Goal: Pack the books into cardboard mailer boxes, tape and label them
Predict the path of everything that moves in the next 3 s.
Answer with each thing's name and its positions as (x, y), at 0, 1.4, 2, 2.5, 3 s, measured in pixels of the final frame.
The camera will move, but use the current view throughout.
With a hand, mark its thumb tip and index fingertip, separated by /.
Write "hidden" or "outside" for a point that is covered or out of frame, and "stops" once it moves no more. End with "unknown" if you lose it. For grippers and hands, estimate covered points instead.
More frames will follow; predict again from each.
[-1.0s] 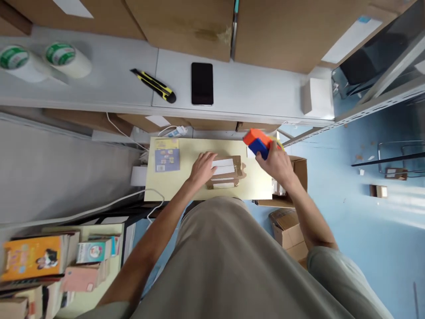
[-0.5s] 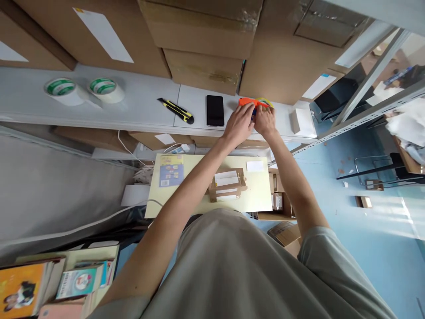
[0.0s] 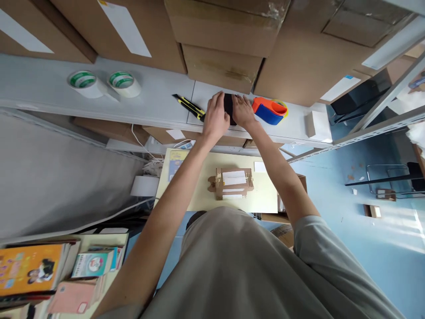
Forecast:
small cardboard mailer box: (232, 183) (232, 182) (223, 173) stops
left hand: (229, 110)/(227, 91) (219, 180)/(217, 187) (204, 190)/(207, 189) (203, 172)/(205, 168) (200, 177)/(194, 171)
right hand: (231, 106)/(232, 93) (247, 181)/(248, 190) (238, 191)/(238, 190) (240, 172)/(240, 174) (242, 178)/(240, 185)

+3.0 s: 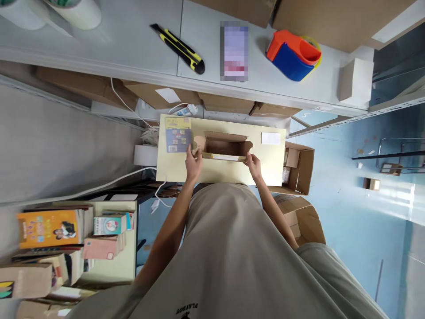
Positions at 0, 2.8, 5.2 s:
purple and yellow book: (178, 135) (152, 135) (227, 157)
left hand: (200, 149)/(194, 141) (147, 135)/(154, 135) (219, 152)/(224, 151)

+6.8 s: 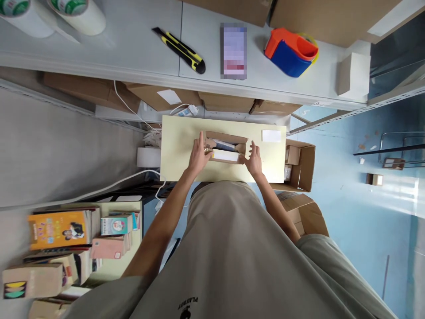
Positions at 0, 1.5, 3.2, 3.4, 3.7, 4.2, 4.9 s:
small cardboard mailer box: (225, 149) (232, 156) (211, 158) (211, 158) (211, 158) (211, 158) (218, 156)
orange and blue tape dispenser: (292, 52) (292, 52) (226, 155) (223, 161) (219, 170) (235, 158) (228, 158)
left hand: (212, 152)/(206, 133) (214, 153)/(216, 154) (211, 152)/(213, 151) (205, 151)/(207, 155) (207, 157)/(207, 161) (204, 152)/(205, 159) (216, 152)/(217, 157)
right hand: (243, 155)/(248, 141) (249, 156)/(247, 158) (223, 161)/(228, 154) unknown

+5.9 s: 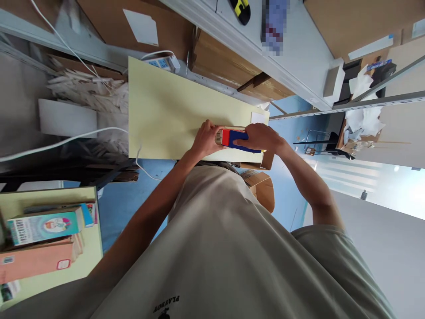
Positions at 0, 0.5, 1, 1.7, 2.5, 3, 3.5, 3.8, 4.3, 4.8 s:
small cardboard mailer box: (228, 136) (229, 136) (231, 137) (232, 137) (233, 137) (236, 134) (219, 127) (216, 121) stops
orange and blue tape dispenser: (240, 140) (243, 140) (245, 137) (271, 137) (255, 134) (260, 128) (242, 139) (236, 151) (234, 176) (241, 170)
left hand: (227, 148)/(223, 128) (221, 142)/(218, 136) (217, 143)/(212, 133) (210, 137)/(208, 138) (217, 134)/(214, 138) (214, 131)/(210, 133) (199, 136)/(193, 132) (213, 149)/(205, 141) (228, 175)/(224, 165) (230, 170)/(228, 169)
right hand: (233, 143)/(246, 142) (236, 145)/(247, 140) (238, 143)/(244, 135) (262, 141)/(268, 140) (251, 137)/(253, 137) (261, 124)/(253, 132) (244, 136)/(240, 142) (236, 153)/(235, 151) (235, 182)/(234, 171) (241, 178)/(239, 165)

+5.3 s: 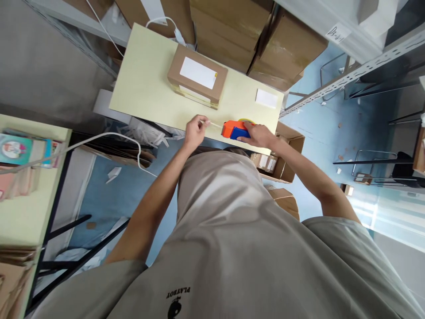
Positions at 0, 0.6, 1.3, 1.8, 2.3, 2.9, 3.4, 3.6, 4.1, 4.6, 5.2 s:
small cardboard mailer box: (197, 76) (197, 76) (197, 76) hidden hidden (211, 82) (214, 78) (218, 89) (212, 87) stops
orange and blue tape dispenser: (238, 130) (245, 118) (243, 116) (242, 121) (235, 131) (262, 126) (240, 109) (226, 118) (240, 133) (240, 119) (250, 131)
left hand: (209, 119)/(206, 121) (204, 99)/(201, 104) (198, 100)/(199, 106) unknown
right hand: (237, 137)/(244, 128) (240, 121)/(249, 116) (234, 119)/(244, 117) (237, 124)/(245, 121) (230, 136)/(234, 134) (255, 130)/(258, 124) (239, 115)/(238, 108) (227, 122)/(222, 120) (238, 138)/(238, 136) (238, 125)/(237, 120) (246, 137)/(249, 131)

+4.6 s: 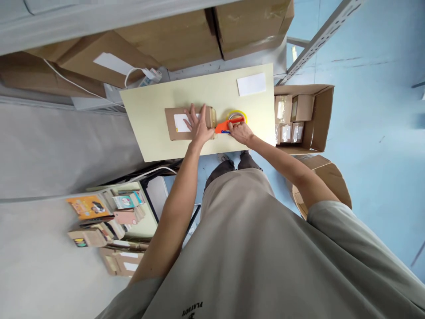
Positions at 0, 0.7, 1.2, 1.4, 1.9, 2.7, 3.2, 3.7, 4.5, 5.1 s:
small cardboard mailer box: (189, 122) (186, 129) (187, 128) (186, 129) (180, 132) (180, 132) (175, 135) (173, 131) (173, 134) (204, 112)
orange and blue tape dispenser: (231, 123) (246, 129) (226, 111) (226, 110) (208, 50) outside stops
left hand: (219, 128)/(205, 105) (213, 137)/(211, 127) (212, 140)/(213, 129) (211, 140)/(212, 129) (223, 95)/(205, 67) (176, 89)/(163, 79) (173, 105)/(174, 110) (174, 131)/(175, 130) (178, 131)/(180, 130) (195, 134)/(191, 121)
right hand: (230, 132)/(230, 123) (244, 138)/(246, 129) (225, 120)/(224, 114) (220, 116)/(221, 116) (206, 66)/(222, 58) (208, 48)/(218, 35) (216, 127)/(213, 135) (206, 120)/(210, 134) (202, 127)/(208, 137) (234, 127)/(231, 114)

